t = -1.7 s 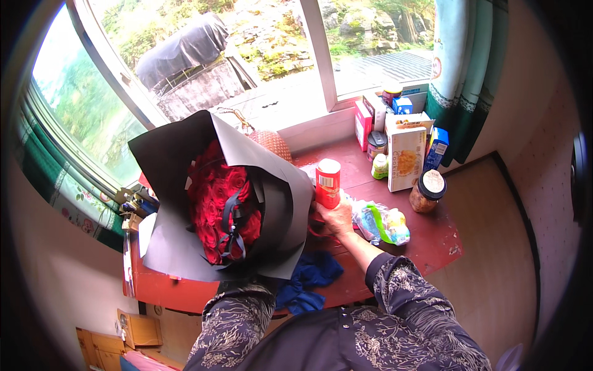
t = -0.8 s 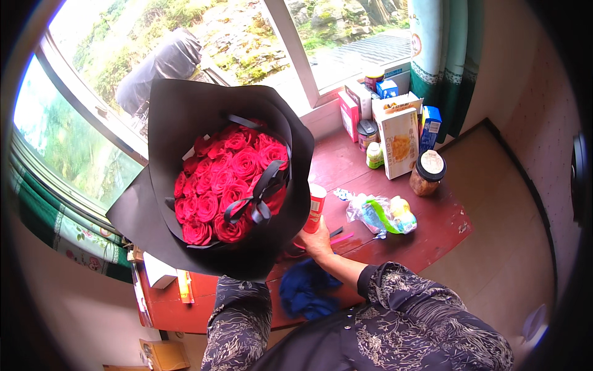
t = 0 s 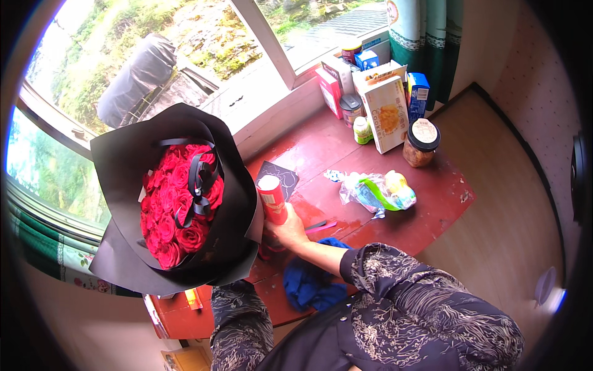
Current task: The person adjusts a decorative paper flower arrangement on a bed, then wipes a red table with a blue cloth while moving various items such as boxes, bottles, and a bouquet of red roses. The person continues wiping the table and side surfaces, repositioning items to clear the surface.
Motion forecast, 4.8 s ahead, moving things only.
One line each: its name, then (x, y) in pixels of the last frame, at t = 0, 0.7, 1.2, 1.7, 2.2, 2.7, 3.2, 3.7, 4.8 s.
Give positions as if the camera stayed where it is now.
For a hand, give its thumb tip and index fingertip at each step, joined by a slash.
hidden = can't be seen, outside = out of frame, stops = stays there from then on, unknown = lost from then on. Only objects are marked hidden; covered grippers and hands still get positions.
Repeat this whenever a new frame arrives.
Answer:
red open snack carton: (272, 200) (448, 181) (441, 178) (450, 171) stops
blue cloth: (313, 280) (313, 280) (313, 280) (323, 267) (339, 270) (314, 139) (327, 145) (333, 152) (309, 170)
green and yellow plastic snack pack: (383, 193) (383, 193) (384, 214) (388, 210) (375, 206) (412, 224) (419, 221) stops
long white plastic snack packet: (341, 180) (341, 180) (341, 180) (341, 180) (341, 180) (371, 205) (368, 208) (368, 210) (372, 227)
left hand: (221, 223)/(222, 221) (379, 201)/(349, 179) (377, 228)/(368, 220) (325, 271)/(294, 263) (324, 267)/(316, 271) (291, 105)/(279, 107) (334, 125)/(316, 114) (344, 142)/(333, 129) (308, 148)/(289, 144)
right hand: (266, 220)/(278, 206) (432, 202)/(437, 178) (435, 203)/(439, 168) (452, 223)/(448, 209) (361, 208)/(346, 181) (390, 226)/(378, 199) (389, 233)/(374, 209) (389, 228)/(372, 206) (395, 236)/(378, 220)

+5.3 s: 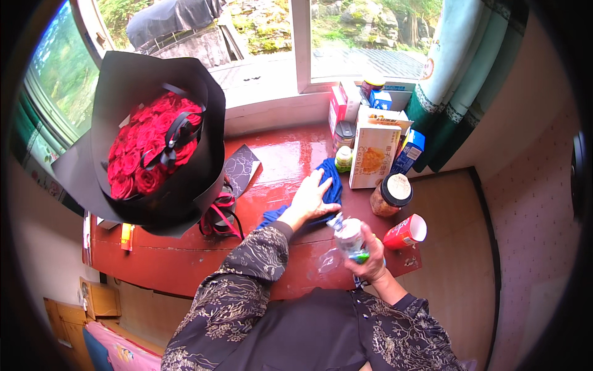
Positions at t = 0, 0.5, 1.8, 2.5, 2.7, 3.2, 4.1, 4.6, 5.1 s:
red open snack carton: (405, 233) (405, 233) (405, 233) (392, 237) (387, 240) (355, 226) (430, 303) (452, 294) (460, 336)
blue cloth: (315, 197) (299, 266) (285, 264) (278, 267) (295, 269) (289, 269) (371, 259) (374, 257) (408, 266)
green and yellow plastic snack pack: (356, 249) (340, 188) (250, 174) (271, 178) (271, 178) (271, 178) (271, 178) (271, 178) hidden
long white plastic snack packet: (346, 229) (339, 146) (293, 183) (296, 184) (296, 184) (296, 184) (296, 184) (296, 184) hidden
left hand: (337, 208)/(330, 179) (328, 280)/(336, 254) (257, 185)/(239, 177) (302, 286)/(312, 258) (321, 283)/(335, 259) (307, 272)/(314, 252) (395, 280)/(407, 248) (415, 251)/(413, 249) (426, 263)/(420, 259)
right hand: (344, 258)/(359, 223) (334, 169)/(352, 134) (294, 196)/(305, 168) (394, 248)/(413, 211) (388, 239)/(391, 223) (384, 206)/(379, 209) (446, 286)/(442, 289) (465, 288)/(447, 291) (452, 343)/(451, 339)

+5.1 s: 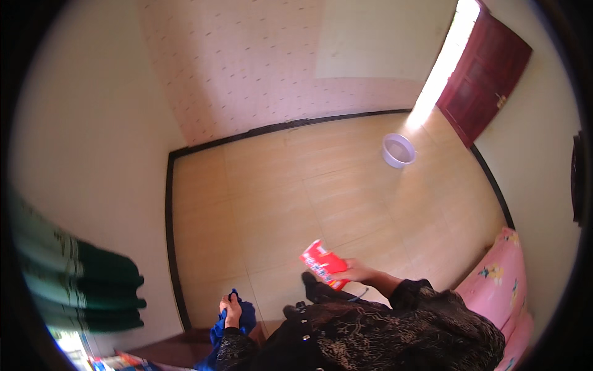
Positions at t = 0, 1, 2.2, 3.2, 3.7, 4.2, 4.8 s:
red open snack carton: (324, 264) (431, 234) (463, 142) (464, 118) (439, 90) (417, 72) hidden
blue cloth: (233, 323) (328, 186) (404, 131) (434, 107) (432, 99) (455, 122) (471, 132)
left hand: (232, 296)/(229, 299) (326, 182)/(320, 180) (402, 130)/(398, 131) (431, 106)/(428, 106) (431, 99)/(429, 100) (457, 123)/(458, 126) (472, 133)/(473, 137)
right hand: (331, 281)/(327, 273) (433, 238)/(431, 243) (466, 144)/(465, 146) (467, 119)/(467, 121) (443, 87)/(443, 89) (428, 84)/(429, 87) (423, 95)/(423, 96)

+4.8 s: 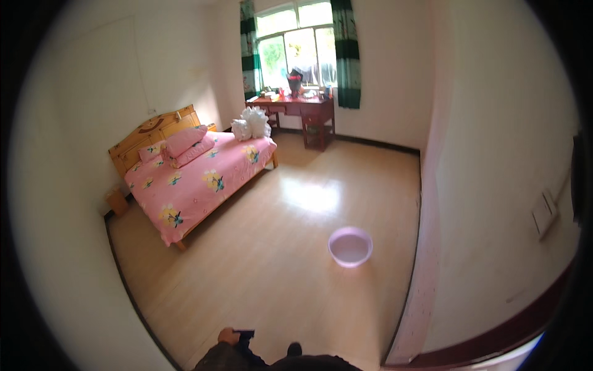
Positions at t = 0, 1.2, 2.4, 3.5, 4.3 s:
blue cloth: (244, 338) (291, 182) (322, 138) (349, 111) (334, 93)
left hand: (241, 333)/(236, 331) (274, 157)/(270, 152) (308, 133)/(310, 136) (336, 103)/(336, 101) (332, 98)/(326, 92)
right hand: outside (299, 181)/(297, 187) (336, 135)/(336, 138) (352, 108)/(351, 108) (331, 96)/(332, 93)

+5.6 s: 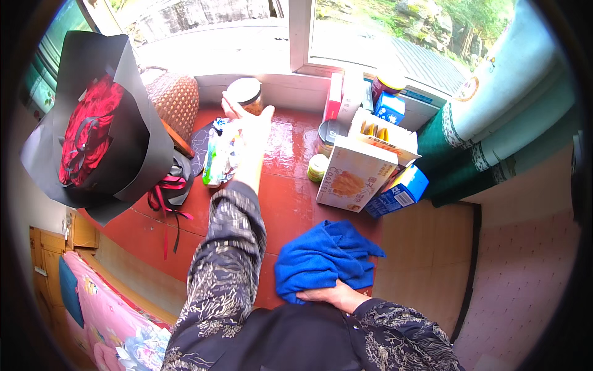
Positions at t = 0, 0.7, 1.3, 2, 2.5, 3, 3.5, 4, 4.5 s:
blue cloth: (326, 261) (330, 256) (344, 262) (343, 260) (344, 260) (324, 242) (326, 227) (348, 248) (338, 240)
large jar with black lid and white label: (245, 97) (222, 130) (222, 130) hidden hidden hidden hidden hidden hidden
flat white cookie box: (354, 176) (323, 186) (200, 108) (246, 115) stops
pack of small green bottles: (318, 168) (318, 168) (318, 168) (318, 168) (343, 176) (233, 193) (223, 198) stops
tall blue Oreo box: (397, 192) (397, 192) (397, 192) (397, 192) (397, 192) (397, 192) (397, 192) (364, 184) (212, 243)
left hand: (269, 111)/(221, 94) (307, 183)/(300, 146) (184, 114)/(159, 93) (231, 92)/(225, 75) (325, 181)/(322, 154) (212, 209)/(206, 193) (366, 224)/(350, 178) (367, 198)/(344, 183) (224, 239)/(193, 241)
right hand: (302, 295)/(297, 284) (314, 300)/(305, 290) (331, 301)/(330, 291) (328, 304)/(326, 293) (331, 302)/(323, 288) (294, 275)/(289, 263) (309, 233)/(286, 247) (344, 290)/(332, 281) (349, 278)/(335, 268)

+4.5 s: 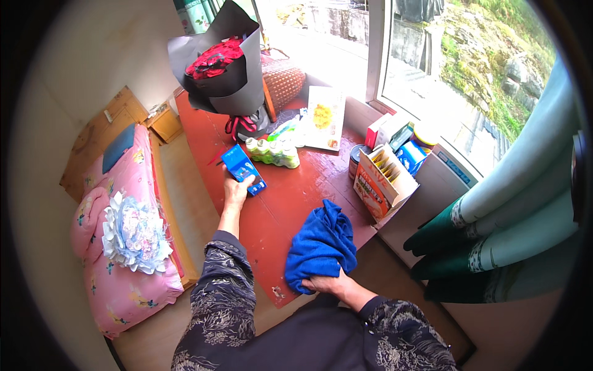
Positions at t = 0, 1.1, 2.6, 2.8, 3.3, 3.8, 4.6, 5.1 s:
blue cloth: (321, 247) (341, 237) (344, 226) (344, 228) (340, 189) (355, 223) stops
open orange and white box of sachets: (383, 185) (372, 176) (250, 200) stops
small clear jar with dark lid: (357, 160) hidden (361, 156) (339, 160) (307, 176) (301, 162) stops
slim pink box: (376, 130) (376, 130) (376, 130) (376, 130) (376, 130) (376, 130) (367, 127) (350, 117)
left hand: (252, 175)/(236, 161) (325, 171)/(336, 167) (365, 172)/(353, 139) (347, 171)/(332, 143) (321, 185)/(295, 158) (316, 170)/(294, 146) (363, 127)/(362, 111) (344, 118)/(345, 100)
right hand: (301, 280)/(301, 263) (327, 270)/(322, 253) (352, 252)/(355, 222) (328, 258)/(325, 230) (321, 198)/(327, 176) (353, 247)/(353, 230) stops

